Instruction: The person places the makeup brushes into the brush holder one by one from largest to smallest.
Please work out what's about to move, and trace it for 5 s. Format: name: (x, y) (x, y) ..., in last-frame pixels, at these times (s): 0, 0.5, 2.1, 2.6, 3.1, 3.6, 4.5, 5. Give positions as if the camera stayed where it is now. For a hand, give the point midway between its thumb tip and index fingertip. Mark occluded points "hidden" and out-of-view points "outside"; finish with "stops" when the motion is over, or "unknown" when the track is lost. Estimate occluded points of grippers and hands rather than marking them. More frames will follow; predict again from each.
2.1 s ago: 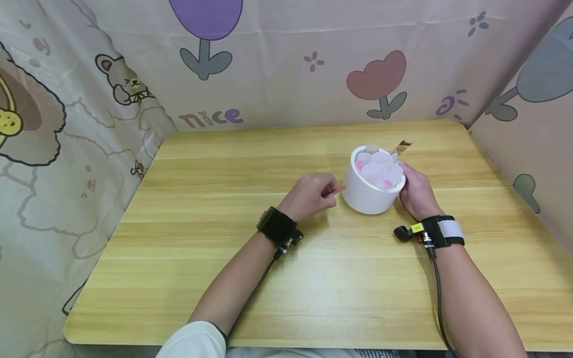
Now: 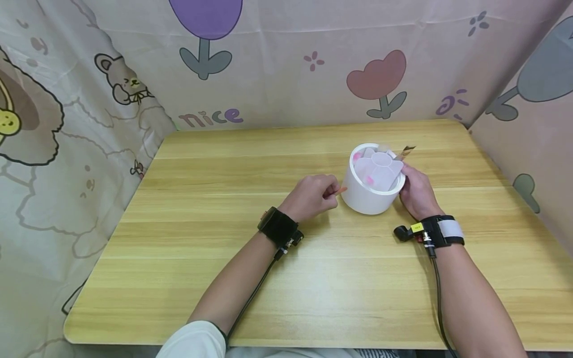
orange-bristled makeup brush: (340, 191) (340, 191) (346, 188) (350, 186) (354, 183) (356, 177) (362, 175) (366, 173)
left hand: (339, 198) (339, 197) (346, 194) (354, 190) (359, 185) (361, 181) (367, 179) (371, 176)

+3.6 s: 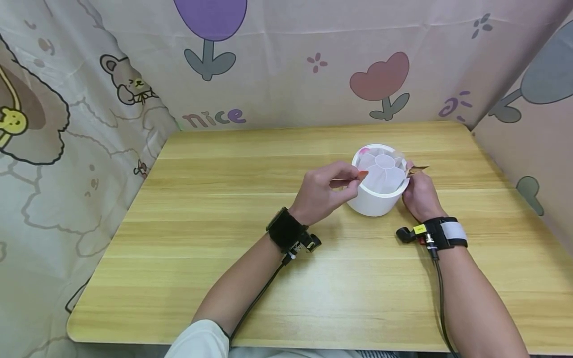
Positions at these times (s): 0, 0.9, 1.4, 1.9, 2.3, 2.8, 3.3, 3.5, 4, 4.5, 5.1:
orange-bristled makeup brush: (359, 178) (366, 176) (369, 174) (376, 178) (379, 183) (379, 182) (377, 186) stops
left hand: (364, 181) (371, 180) (375, 177) (382, 181) (386, 185) (385, 184) (382, 184) (381, 184) (382, 184) (378, 183) (370, 184)

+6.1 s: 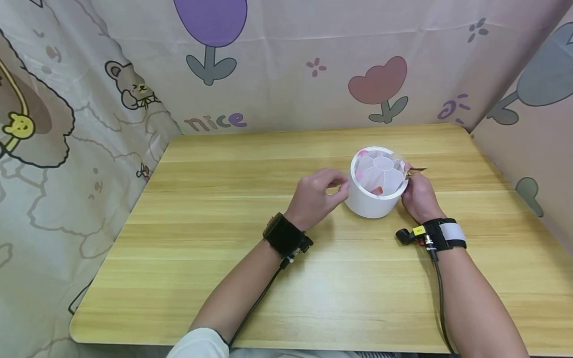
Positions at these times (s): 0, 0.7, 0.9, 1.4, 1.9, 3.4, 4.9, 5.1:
thin white makeup brush: hidden hidden hidden hidden (288, 231) (321, 187) (354, 196) (359, 196)
left hand: (352, 185) (339, 191) (332, 191) (312, 210) (297, 222) (338, 191) (366, 191) (369, 191)

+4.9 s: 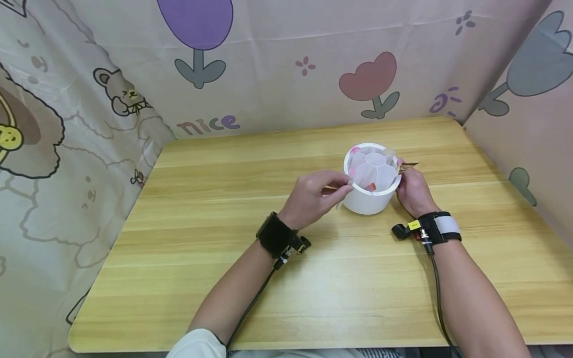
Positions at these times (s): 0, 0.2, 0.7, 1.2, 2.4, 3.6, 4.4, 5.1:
thin white makeup brush: (342, 194) (346, 194) (361, 185) (373, 188) (379, 181) hidden hidden hidden
left hand: (358, 189) (361, 188) (372, 188) (384, 192) (388, 183) (388, 185) (387, 185) (384, 185)

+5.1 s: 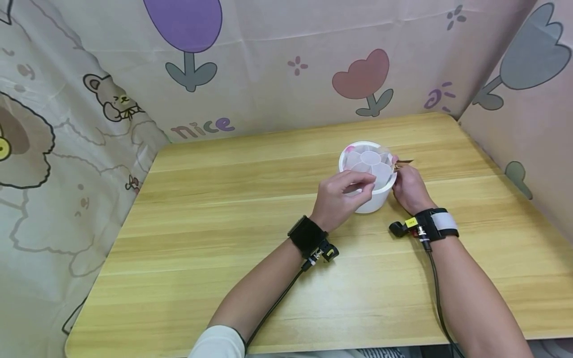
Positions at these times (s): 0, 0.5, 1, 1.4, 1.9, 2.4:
left hand: (378, 183) (376, 182) (337, 180) (266, 158) (226, 125) unknown

